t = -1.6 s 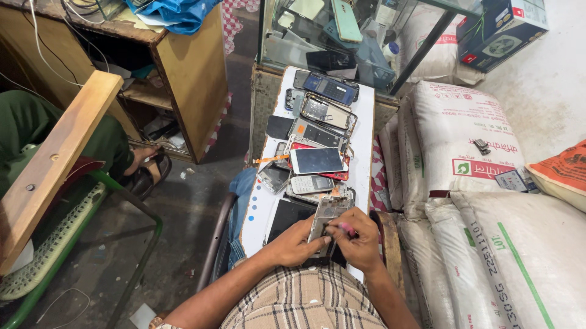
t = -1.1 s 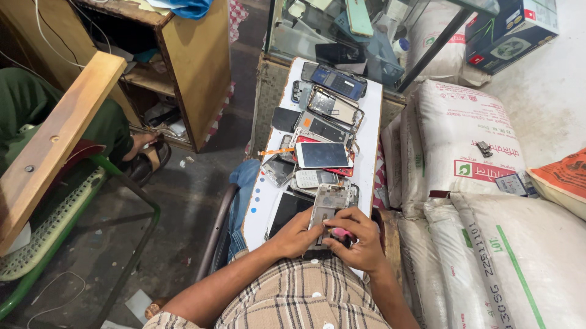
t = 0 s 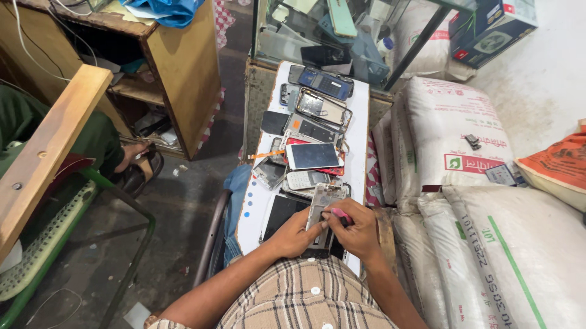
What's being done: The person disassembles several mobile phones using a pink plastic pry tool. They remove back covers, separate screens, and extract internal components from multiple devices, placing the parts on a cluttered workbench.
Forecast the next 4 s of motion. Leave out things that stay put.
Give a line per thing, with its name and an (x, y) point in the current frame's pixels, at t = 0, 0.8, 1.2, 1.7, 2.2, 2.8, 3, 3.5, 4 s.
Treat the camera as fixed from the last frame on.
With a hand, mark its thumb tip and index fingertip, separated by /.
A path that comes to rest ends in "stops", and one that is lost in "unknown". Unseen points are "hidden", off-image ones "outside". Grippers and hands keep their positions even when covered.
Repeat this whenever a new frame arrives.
pink pry tool: (340, 214) (327, 209) (324, 217) (321, 223) stops
cracked white phone with exposed metal back: (324, 210) (320, 209) (316, 215) stops
left hand: (325, 224)/(330, 214) (314, 213)/(323, 214) (314, 217)/(321, 223) (313, 215)/(322, 216) (312, 217)/(323, 212) (308, 208)/(319, 212) (307, 213)/(318, 214) (310, 222)/(320, 214) (317, 227)/(322, 212)
right hand: (327, 213)/(328, 208) (320, 213)/(321, 205) (320, 219)/(320, 212) stops

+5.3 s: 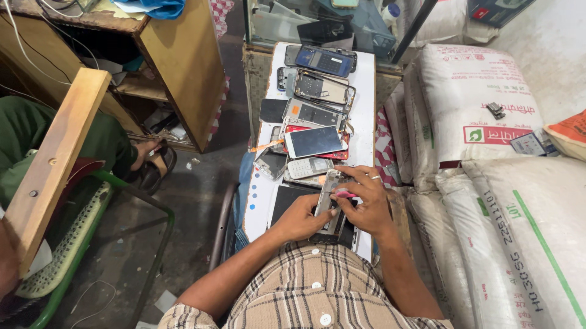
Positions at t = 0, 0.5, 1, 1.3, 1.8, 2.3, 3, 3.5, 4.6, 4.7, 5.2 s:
pink pry tool: (345, 194) (335, 199) (334, 192) (334, 191) (330, 189) (333, 191) (334, 189) (334, 192) (337, 195) (343, 192) (359, 198)
cracked white phone with exposed metal back: (331, 203) (327, 209) (328, 215) (327, 214) (325, 213) (323, 214) (325, 211) (324, 209) (326, 211) (329, 210) (326, 205)
left hand: (335, 212)/(337, 206) (328, 208)/(332, 195) (329, 207)/(333, 198) (328, 207)/(332, 198) (330, 212)/(334, 199) (327, 200)/(329, 202) (327, 200)/(332, 199) (327, 203)/(330, 203) (327, 203)/(332, 200) (328, 206)/(333, 200) (322, 200)/(329, 199)
right hand: (334, 198)/(337, 189) (334, 202)/(332, 194) (326, 200)/(331, 187) (325, 198)/(331, 187) (326, 195)/(330, 185) (326, 195)/(330, 184) (326, 196)/(328, 186) (329, 203)/(327, 195) (330, 208)/(331, 197) (331, 206)/(332, 194) (347, 202)/(345, 187)

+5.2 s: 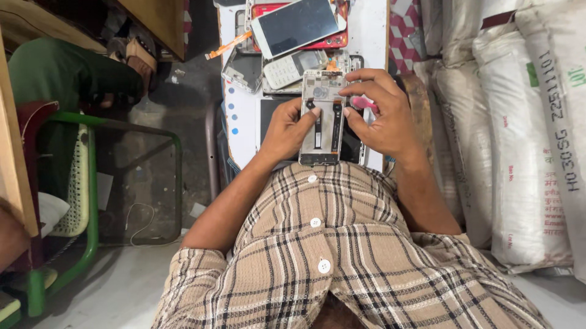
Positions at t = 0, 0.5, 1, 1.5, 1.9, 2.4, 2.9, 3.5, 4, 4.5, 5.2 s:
pink pry tool: (363, 103) (364, 116) (363, 116) (345, 117) (347, 105) (366, 104) (335, 134) (358, 128) (347, 129) (347, 133) (355, 122)
cracked white phone with exposed metal back: (321, 117) (322, 113) (324, 111) (322, 106) (322, 105) (323, 107) (327, 108) (322, 113) (315, 116) (315, 114) (319, 112)
left hand: (317, 111)/(327, 107) (315, 113)/(323, 102) (327, 129)/(327, 104) (324, 119)/(324, 102) (322, 120)/(323, 102) (324, 131)/(323, 106) (321, 131)/(326, 110) (320, 126)/(323, 112) (313, 116)/(315, 104) (311, 111)/(316, 106) (320, 131)/(319, 103)
right hand: (348, 111)/(343, 91) (344, 121)/(347, 77) (344, 122)/(344, 77) (329, 135)/(342, 70) (329, 115)/(342, 78) (349, 109)/(348, 84) (333, 121)/(323, 105) (345, 118)/(346, 102) (334, 129)/(336, 96) (333, 132)/(336, 97) (335, 126)/(339, 93)

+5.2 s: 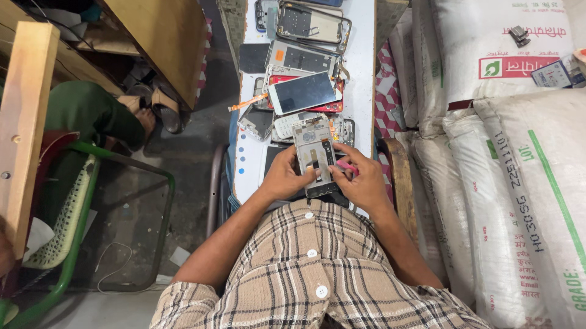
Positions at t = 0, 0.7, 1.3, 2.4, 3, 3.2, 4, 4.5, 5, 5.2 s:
pink pry tool: (347, 166) (354, 160) (351, 158) (335, 191) (335, 193) (341, 197) (370, 178) (371, 175) stops
cracked white phone with exposed metal back: (317, 156) (311, 156) (317, 158) (310, 150) (314, 151) (313, 149) (326, 134) (319, 134) stops
left hand: (317, 172)/(317, 149) (307, 153)/(313, 146) (314, 155)/(319, 150) (306, 150)/(312, 141) (309, 151)/(315, 145) (316, 157)/(316, 136) (306, 143)/(291, 109) (298, 136)/(286, 108) stops
right hand: (330, 169)/(334, 142) (336, 162)/(343, 136) (337, 161)/(337, 141) (323, 196)/(322, 171) (328, 195)/(325, 175) (327, 191)/(330, 170) (347, 176)/(347, 156) (350, 174)/(345, 148) stops

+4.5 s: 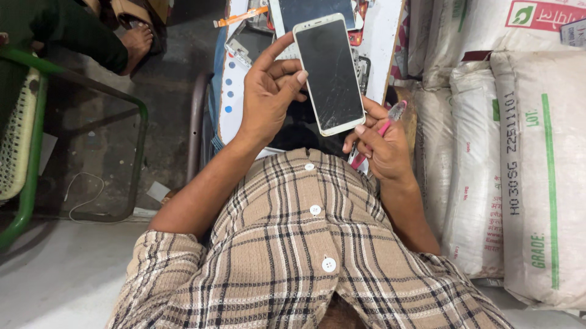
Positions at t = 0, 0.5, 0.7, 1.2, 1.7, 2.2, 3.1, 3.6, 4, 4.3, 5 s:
pink pry tool: (381, 131) (380, 128) (379, 127) (347, 153) (372, 114) (361, 64) outside outside (405, 75) (383, 82) (393, 61)
cracked white phone with exposed metal back: (330, 75) (328, 72) (327, 71) (309, 84) (320, 102) (321, 112) (320, 115) (325, 125) (314, 115) (315, 28) outside
white screen with orange ribbon cable: (311, 8) (311, 8) (311, 8) (311, 8) (311, 8) (311, 8) outside outside outside stops
red phone housing: (354, 37) (354, 37) (354, 37) (354, 37) (354, 37) (354, 37) outside outside (385, 5) stops
left hand: (305, 74)/(293, 33) (304, 72)/(293, 33) (304, 72)/(292, 32) (305, 103)/(289, 47) (309, 136)/(304, 74) (302, 144)/(288, 83) (307, 142)/(289, 95) (300, 145)/(294, 103) (288, 110)/(285, 91) (275, 26)/(266, 13) unknown
right hand: (358, 128)/(356, 96) (362, 126)/(354, 96) (361, 124)/(353, 95) (340, 135)/(331, 113) (360, 118)/(368, 86) (351, 65)/(358, 26) (353, 18)/outside (355, 31)/outside (375, 92)/(384, 56) (366, 98)/(376, 62) (377, 80)/(381, 51)

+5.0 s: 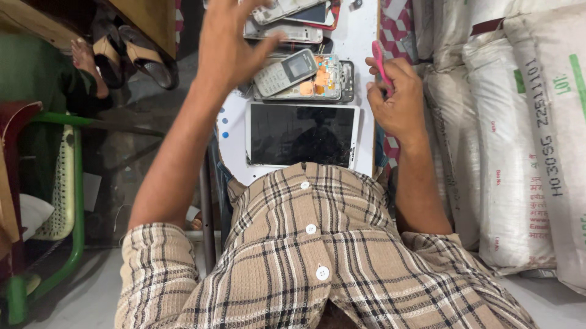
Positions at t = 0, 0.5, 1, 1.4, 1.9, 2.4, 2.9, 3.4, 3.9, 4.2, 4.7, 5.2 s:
pink pry tool: (382, 66) (349, 76) (375, 46) (378, 42) (362, 79) (347, 68) (350, 73) (351, 73) (352, 73) (353, 73) (351, 71) (361, 62)
small white keypad phone: (285, 73) (289, 71) (245, 50) (243, 60) (230, 66) (241, 67) (245, 74) (243, 68) (244, 56) (232, 69) (238, 67) (246, 66)
phone screen assembly with copper patch: (314, 85) (305, 94) (309, 55) (313, 46) (304, 75) (302, 78) (306, 85) hidden hidden hidden hidden hidden
white phone frame with green circuit board: hidden hidden (301, 96) (301, 96) (301, 96) (301, 96) (301, 96) (301, 96) (301, 96) (283, 87) (294, 86) (303, 92)
right hand: (369, 87)/(368, 58) (334, 109)/(338, 69) (351, 48)/(350, 44) (357, 39)/(351, 34) (361, 93)/(346, 76) (329, 111)/(327, 56) (338, 110)/(335, 62) (329, 46)/(341, 24) (347, 89)/(352, 32) (336, 114)/(340, 65) (333, 115)/(340, 61) (337, 93)/(333, 66)

